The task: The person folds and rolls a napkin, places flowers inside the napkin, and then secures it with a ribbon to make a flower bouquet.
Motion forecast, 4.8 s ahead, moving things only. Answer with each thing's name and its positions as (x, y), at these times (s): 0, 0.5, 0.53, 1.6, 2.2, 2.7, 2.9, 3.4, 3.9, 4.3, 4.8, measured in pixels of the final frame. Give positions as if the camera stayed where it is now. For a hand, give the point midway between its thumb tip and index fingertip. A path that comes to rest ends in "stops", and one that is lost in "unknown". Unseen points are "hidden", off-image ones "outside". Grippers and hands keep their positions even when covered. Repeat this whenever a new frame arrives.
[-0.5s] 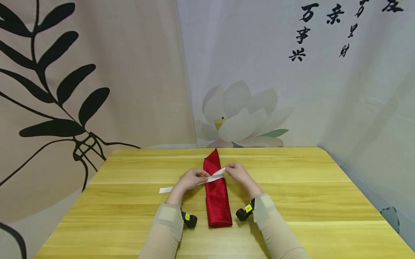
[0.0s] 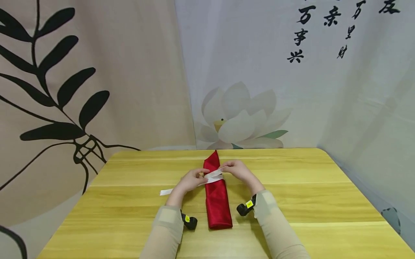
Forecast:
white satin ribbon: (213, 177) (212, 178) (212, 178) (210, 183) (213, 182) (213, 182) (212, 183) (207, 188) (210, 182) (212, 181) (208, 186)
right hand: (217, 169) (212, 170) (212, 170) (207, 180) (217, 179) (220, 181) (215, 182) (207, 180) (215, 178) (218, 176) (210, 181)

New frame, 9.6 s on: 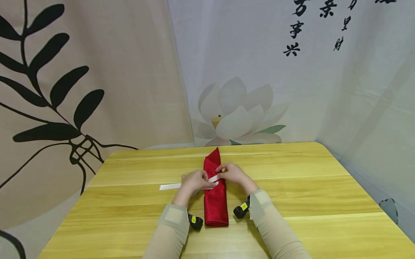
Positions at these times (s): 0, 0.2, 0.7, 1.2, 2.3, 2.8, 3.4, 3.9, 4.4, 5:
left hand: (207, 184) (207, 184) (206, 182) (206, 184) (206, 183) (206, 184) (206, 182) (207, 181) (206, 180) (195, 177)
right hand: (213, 174) (213, 175) (214, 175) (215, 174) (216, 172) (215, 174) (213, 172) (213, 174) (214, 172) (218, 167)

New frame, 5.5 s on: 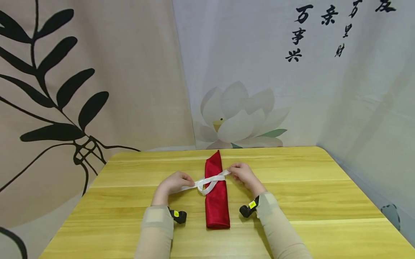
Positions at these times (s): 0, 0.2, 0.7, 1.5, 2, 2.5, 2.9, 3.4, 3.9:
left hand: (190, 185) (190, 185) (189, 184) (189, 184) (188, 184) (189, 183) (195, 178) (197, 180) (197, 181)
right hand: (224, 170) (226, 171) (233, 174) (249, 177) (252, 176) (251, 173) (248, 173) stops

